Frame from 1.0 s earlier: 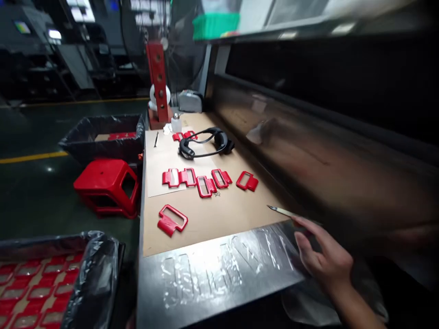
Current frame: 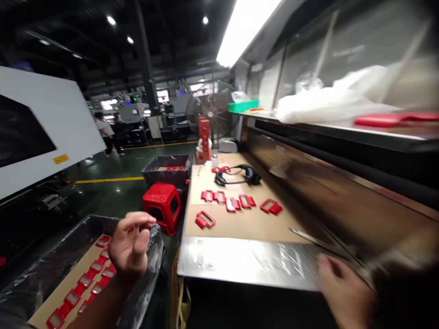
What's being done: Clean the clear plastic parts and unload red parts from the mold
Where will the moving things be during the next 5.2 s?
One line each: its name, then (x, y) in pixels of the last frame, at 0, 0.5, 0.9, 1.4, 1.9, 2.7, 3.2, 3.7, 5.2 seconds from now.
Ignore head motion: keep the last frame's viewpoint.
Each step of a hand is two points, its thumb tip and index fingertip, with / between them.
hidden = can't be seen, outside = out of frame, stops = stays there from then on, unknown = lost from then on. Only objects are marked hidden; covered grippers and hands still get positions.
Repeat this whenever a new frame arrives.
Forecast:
clear plastic lens: (298, 265) (298, 265) (303, 283) (297, 280) (310, 282) (299, 306) (268, 313) (264, 322) (267, 312)
left hand: (144, 230)/(144, 221) (305, 313)/(299, 272) (296, 315)/(304, 275) (291, 306)/(299, 268) (292, 306)/(297, 267) (280, 279)/(286, 283) (258, 285)/(256, 271) (261, 298)/(256, 264) (274, 312)/(264, 305)
right hand: (319, 251)/(320, 260) (315, 275)/(317, 274) (306, 284)/(300, 297) (308, 287)/(305, 296) (323, 290)/(321, 299) (318, 323)/outside outside outside outside

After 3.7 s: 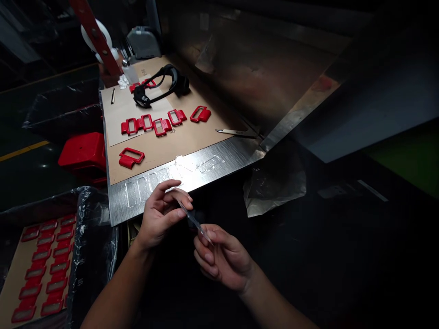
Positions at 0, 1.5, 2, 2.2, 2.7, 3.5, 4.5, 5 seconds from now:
clear plastic lens: (194, 221) (199, 209) (203, 212) (202, 213) (206, 221) (212, 216) (246, 231) (245, 228)
left hand: (186, 210)/(179, 181) (200, 211)/(194, 208) (191, 206)/(193, 207) (194, 208)/(194, 212) (197, 210)/(195, 217) (197, 209)/(196, 205) (259, 302)/(264, 296) (258, 299)/(262, 293)
right hand: (207, 231)/(206, 243) (202, 230)/(202, 237) (211, 229)/(209, 238) (212, 230)/(210, 240) (213, 240)/(210, 248) (222, 234)/(220, 242) (252, 245)/(255, 262) (252, 244)/(254, 259)

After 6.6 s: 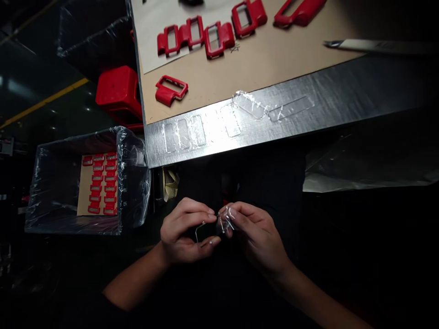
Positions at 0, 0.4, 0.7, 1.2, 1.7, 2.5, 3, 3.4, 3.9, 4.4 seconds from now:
clear plastic lens: (208, 232) (158, 185) (158, 182) hidden hidden hidden hidden hidden hidden hidden
clear plastic lens: (291, 108) (291, 108) (291, 108) (291, 108) (291, 108) (293, 129) (277, 186) (274, 186) (269, 190) (269, 193)
thin clear protective film: (227, 218) (288, 189) (335, 178) hidden hidden hidden hidden hidden hidden hidden
left hand: (224, 242)/(217, 222) (166, 185)/(162, 176) (167, 181)/(165, 172) (181, 191)/(178, 195) (287, 148)/(295, 106) (268, 143)/(285, 123) (288, 177)/(283, 176) (283, 177)/(276, 173) (266, 170)/(266, 179) (256, 182)/(251, 189)
right hand: (228, 208)/(223, 218) (295, 179)/(290, 182) (347, 170)/(349, 173) (372, 162)/(376, 157) (329, 124)/(305, 145) (305, 136)/(294, 146) (300, 205)/(298, 180) (281, 207)/(273, 211) (287, 212)/(280, 223) (289, 221)/(289, 222)

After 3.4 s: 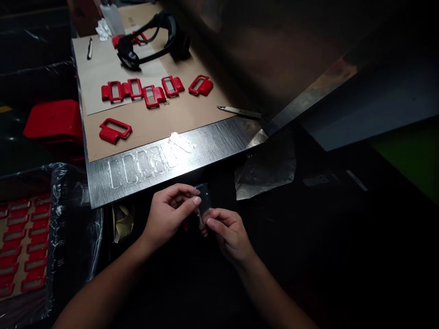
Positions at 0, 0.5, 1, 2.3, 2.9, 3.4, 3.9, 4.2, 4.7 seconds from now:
clear plastic lens: (203, 203) (198, 207) (201, 209) (195, 208) (197, 203) (160, 227) (106, 255) (104, 223) (109, 223)
thin clear protective film: hidden hidden hidden (212, 243) (205, 237) (169, 245) (164, 235) (209, 204) hidden
left hand: (200, 197)/(198, 194) (188, 193)/(190, 200) (191, 202)/(189, 209) (208, 264)/(207, 264) (201, 255)/(201, 256) (149, 240)/(160, 216) (121, 259)/(118, 238) (117, 217)/(112, 209) (117, 219)/(113, 213)
right hand: (207, 219)/(204, 224) (208, 223)/(207, 233) (208, 230)/(206, 231) (202, 223)/(203, 231) (203, 219)/(198, 221) (172, 239)/(170, 245) (167, 228)/(166, 234) (213, 198)/(214, 198) (269, 179)/(271, 179)

